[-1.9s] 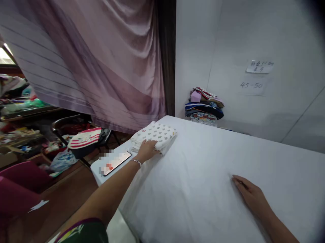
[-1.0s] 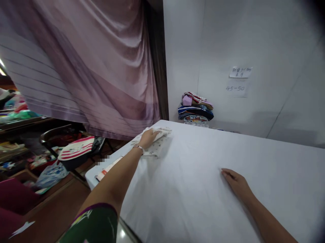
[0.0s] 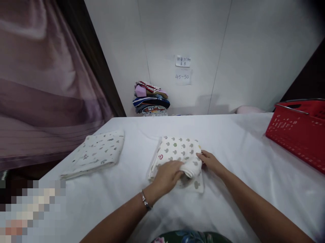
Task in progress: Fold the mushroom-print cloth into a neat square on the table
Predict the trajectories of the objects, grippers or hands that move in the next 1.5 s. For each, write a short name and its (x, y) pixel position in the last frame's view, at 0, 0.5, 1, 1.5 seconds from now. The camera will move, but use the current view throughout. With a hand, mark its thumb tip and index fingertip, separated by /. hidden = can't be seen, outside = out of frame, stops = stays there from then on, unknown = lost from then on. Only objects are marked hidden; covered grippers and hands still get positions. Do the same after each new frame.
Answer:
cream mushroom-print cloth: (179, 160) (180, 165) (193, 154) (197, 160)
left hand: (182, 171)/(185, 166) (177, 138)/(178, 138) (169, 155)/(170, 152) (166, 160)/(166, 152)
right hand: (197, 153)/(195, 154) (186, 163)/(182, 153) (231, 141)/(223, 139) (226, 163)/(221, 159)

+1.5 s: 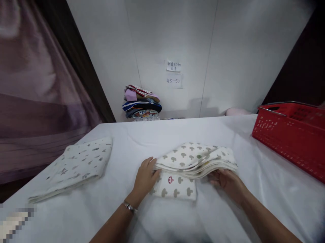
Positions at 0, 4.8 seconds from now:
cream mushroom-print cloth: (189, 166) (173, 139)
left hand: (158, 168)/(157, 160) (139, 155)/(138, 152)
right hand: (218, 168)/(212, 164) (255, 145)/(254, 152)

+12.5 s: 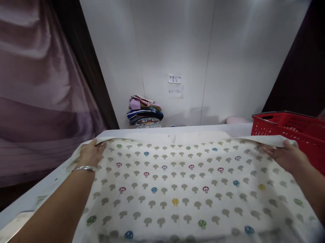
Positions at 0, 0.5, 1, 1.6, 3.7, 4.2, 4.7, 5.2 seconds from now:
cream mushroom-print cloth: (175, 189) (173, 169) (170, 163) (167, 166) (162, 170) (169, 171) (178, 166) (179, 169)
left hand: (97, 139)/(96, 140) (115, 127)/(113, 126) (138, 137)/(136, 136) (161, 139)/(162, 139) unknown

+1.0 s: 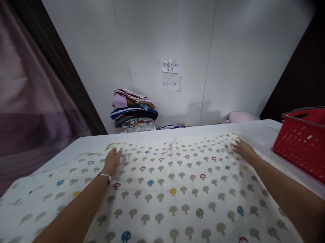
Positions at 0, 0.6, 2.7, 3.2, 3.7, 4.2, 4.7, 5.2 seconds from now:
cream mushroom-print cloth: (168, 189) (164, 189) (158, 194) (167, 201) (180, 191) (181, 192) (183, 196) (183, 195)
left hand: (121, 150)/(118, 148) (154, 149)/(157, 148) unknown

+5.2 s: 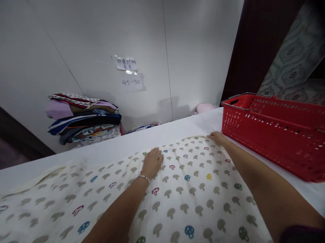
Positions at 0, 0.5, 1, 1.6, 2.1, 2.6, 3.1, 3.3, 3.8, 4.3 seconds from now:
cream mushroom-print cloth: (150, 201) (150, 198) (150, 198) (150, 196) (105, 242) outside outside outside outside outside
left hand: (162, 156)/(162, 152) (162, 156)/(162, 152) (162, 156)/(162, 152) (162, 156)/(162, 152) (197, 169)/(198, 171) (199, 194)/(197, 191) (200, 207)/(199, 201) (198, 208)/(199, 200) (192, 196)/(189, 184) (168, 166)/(173, 157)
right hand: (207, 136)/(209, 139) (207, 137)/(207, 136) (207, 135)/(207, 133) (205, 134)/(202, 130) (196, 173)/(190, 158) (204, 185)/(201, 182) (201, 208)/(191, 204) (201, 217)/(189, 209) (208, 200)/(202, 194) (235, 173)/(228, 162)

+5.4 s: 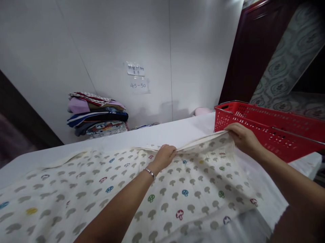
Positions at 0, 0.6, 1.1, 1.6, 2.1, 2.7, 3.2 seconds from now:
cream mushroom-print cloth: (127, 182) (128, 187) (126, 186) (131, 207) (129, 209) (124, 208) (118, 212)
left hand: (177, 152)/(178, 155) (176, 156)/(177, 157) (172, 155)/(173, 152) (159, 156)/(162, 152) (149, 156)/(152, 150) (148, 156)/(150, 157) (138, 165)/(138, 167)
right hand: (225, 135)/(219, 135) (228, 138)/(222, 137) (233, 136)/(227, 135) (236, 136)/(232, 134) (236, 136)/(232, 133) (238, 135)/(234, 132) (246, 133)/(241, 130)

